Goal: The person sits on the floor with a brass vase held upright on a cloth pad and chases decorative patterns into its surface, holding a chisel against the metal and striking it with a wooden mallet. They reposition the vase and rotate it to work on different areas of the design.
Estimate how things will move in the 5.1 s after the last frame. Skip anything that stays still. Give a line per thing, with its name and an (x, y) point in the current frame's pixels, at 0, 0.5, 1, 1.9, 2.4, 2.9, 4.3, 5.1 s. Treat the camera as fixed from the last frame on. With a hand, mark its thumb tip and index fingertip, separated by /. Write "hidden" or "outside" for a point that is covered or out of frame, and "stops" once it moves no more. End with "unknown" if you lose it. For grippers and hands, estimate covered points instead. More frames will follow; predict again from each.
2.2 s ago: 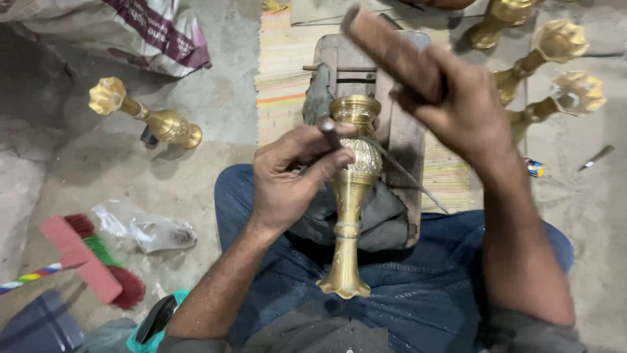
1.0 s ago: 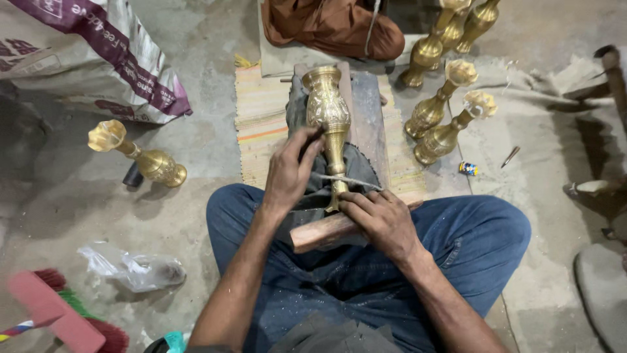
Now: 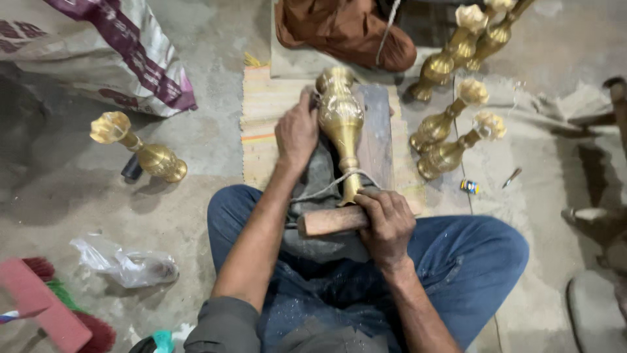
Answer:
wooden mallet: (355, 218) (358, 214) (364, 212) (426, 80) (438, 82) (443, 86) (441, 91) (439, 91)
metal chisel: (315, 97) (312, 182) (311, 163) (394, 88) (407, 89) stops
thin rope loop: (351, 173) (353, 177) (352, 158) stops
left hand: (327, 93)/(315, 70) (336, 183)/(334, 176) (330, 171)/(318, 157) (401, 101)/(402, 79) (406, 104)/(406, 85) stops
right hand: (362, 212)/(360, 194) (362, 212)/(361, 195) (366, 214)/(365, 195) (417, 97)/(431, 77) (430, 91)/(441, 74) (437, 90)/(449, 81) (436, 94)/(449, 80) (433, 95)/(445, 83)

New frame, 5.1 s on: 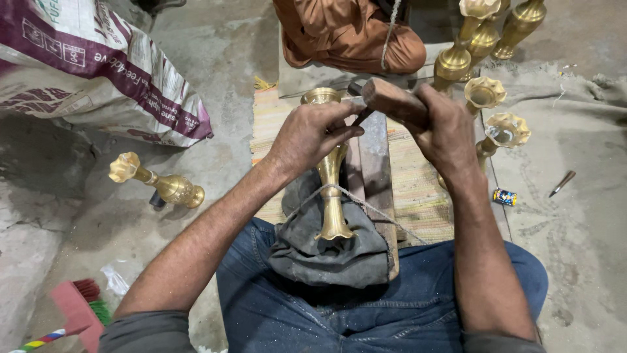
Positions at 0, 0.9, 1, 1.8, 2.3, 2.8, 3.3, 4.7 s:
wooden mallet: (409, 108) (407, 108) (421, 93) (414, 98) (413, 91) (411, 114) (399, 95) (372, 101)
metal chisel: (361, 118) (356, 118) (359, 114) (353, 115) (349, 116) (334, 121) (321, 120) (300, 119)
left hand: (360, 135)/(362, 110) (357, 135)/(360, 110) (356, 134)/(359, 109) (348, 133)/(351, 108) (345, 135)/(348, 113) (333, 137)/(339, 109) (320, 138)/(322, 110) (302, 139)/(302, 114)
right hand: (403, 113)/(415, 98) (403, 111)/(414, 95) (404, 109)/(419, 95) (402, 110)/(420, 101) (403, 118)/(416, 102) (411, 120)/(415, 100) (397, 120)/(408, 95) (375, 112)/(382, 91)

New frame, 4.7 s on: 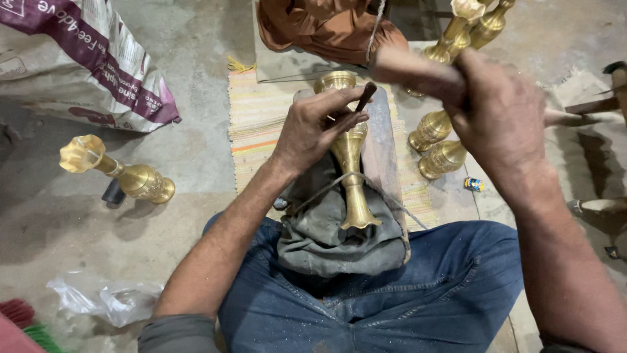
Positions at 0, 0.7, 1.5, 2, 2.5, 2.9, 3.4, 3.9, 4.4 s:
wooden mallet: (446, 84) (431, 73) (415, 76) (422, 82) (397, 70) (384, 66) (391, 80) (365, 67) (369, 75)
metal chisel: (363, 99) (352, 98) (338, 99) (330, 102) (320, 101) (315, 104) (309, 110) (303, 106) (300, 112)
left hand: (363, 121)/(366, 94) (353, 119)/(353, 92) (340, 121)/(341, 94) (334, 122)/(331, 97) (326, 120)/(322, 95) (321, 123)/(316, 98) (315, 122)/(308, 98) (310, 126)/(306, 101) (305, 125)/(300, 103)
right hand: (446, 95)/(460, 74) (439, 90)/(449, 73) (419, 93)/(429, 72) (412, 86)/(423, 69) (399, 84)/(408, 67) (389, 82)/(394, 61) (381, 82)/(383, 61) (367, 83)/(373, 60) (357, 75)/(361, 52)

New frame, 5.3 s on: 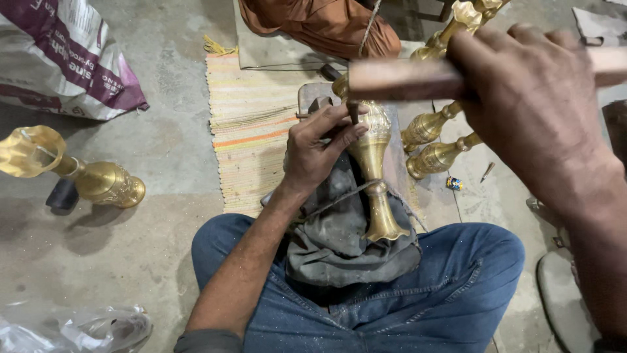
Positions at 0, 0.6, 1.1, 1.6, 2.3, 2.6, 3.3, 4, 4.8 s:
wooden mallet: (470, 76) (448, 78) (402, 56) (379, 54) (495, 85) (491, 92) (500, 99) (525, 86) (518, 93)
metal chisel: (354, 113) (348, 118) (295, 109) (286, 87) (478, 108) (474, 104) (481, 110) stops
left hand: (363, 131)/(358, 110) (360, 128)/(351, 118) (308, 98)/(307, 92) (295, 86)/(288, 79) (475, 126)/(479, 99) (472, 128)/(468, 102) (480, 129)/(484, 99) (472, 131)/(480, 103) (467, 128)/(479, 101)
right hand: (454, 80)/(466, 55) (448, 79)/(450, 56) (398, 74)/(406, 41) (367, 85)/(364, 62) (485, 111)/(501, 88) (482, 109)/(501, 83) (496, 109)/(512, 90) (505, 106)/(524, 88) (509, 108)/(529, 98)

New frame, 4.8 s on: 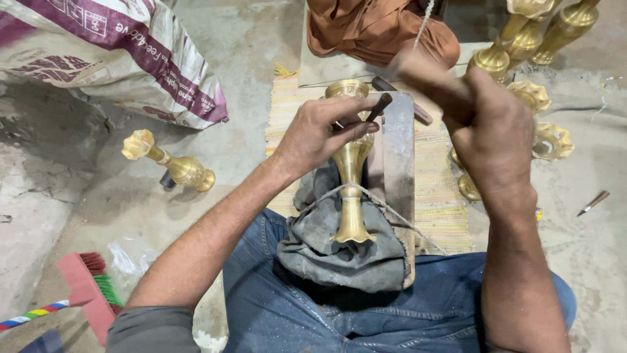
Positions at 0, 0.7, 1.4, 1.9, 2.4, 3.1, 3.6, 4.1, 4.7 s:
wooden mallet: (449, 91) (437, 95) (434, 94) (423, 76) (402, 95) (371, 77) (371, 96) (368, 84) (367, 87)
metal chisel: (377, 109) (373, 109) (362, 107) (340, 110) (322, 114) (314, 113) (305, 115) (302, 113) (298, 116)
left hand: (369, 128)/(377, 101) (365, 130)/(373, 102) (358, 130)/(362, 102) (338, 132)/(340, 103) (324, 133)/(327, 107) (315, 131)/(314, 106) (308, 131)/(306, 106) (305, 131)/(302, 106) (300, 131)/(298, 108)
right hand: (445, 108)/(461, 96) (436, 110)/(454, 99) (437, 110)/(452, 97) (424, 100)/(436, 82) (397, 105)/(403, 77) (380, 96)/(380, 75) (368, 98)/(373, 75) (364, 97)/(362, 70) (358, 89)/(356, 70)

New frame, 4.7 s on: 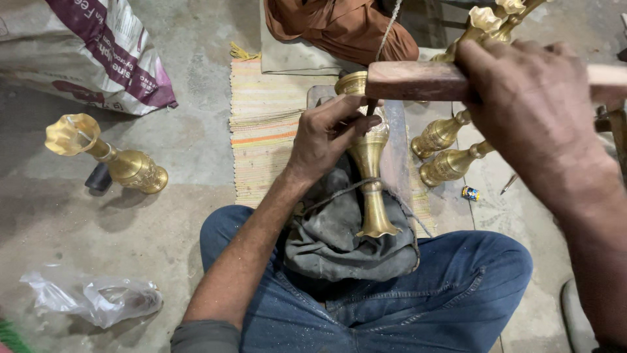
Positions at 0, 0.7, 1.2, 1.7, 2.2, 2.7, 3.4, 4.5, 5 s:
wooden mallet: (480, 82) (472, 73) (462, 68) (450, 67) (418, 65) (408, 69) (386, 52) (473, 87) (487, 88)
metal chisel: (371, 107) (362, 105) (355, 104) (349, 109) (341, 106) (339, 112) (299, 112) (455, 100) (473, 105)
left hand: (373, 124)/(372, 98) (366, 124)/(365, 97) (362, 125)/(359, 104) (358, 123)/(356, 103) (349, 125)/(349, 104) (347, 125)/(345, 109) (312, 102)/(312, 96) (453, 121)/(456, 89) (469, 126)/(473, 98)
right hand: (463, 84)/(473, 64) (451, 77)/(462, 63) (443, 80)/(453, 55) (436, 68)/(444, 52) (417, 80)/(428, 59) (409, 69)/(408, 47) (389, 53)/(385, 33) (458, 111)/(479, 92) (481, 99)/(494, 75)

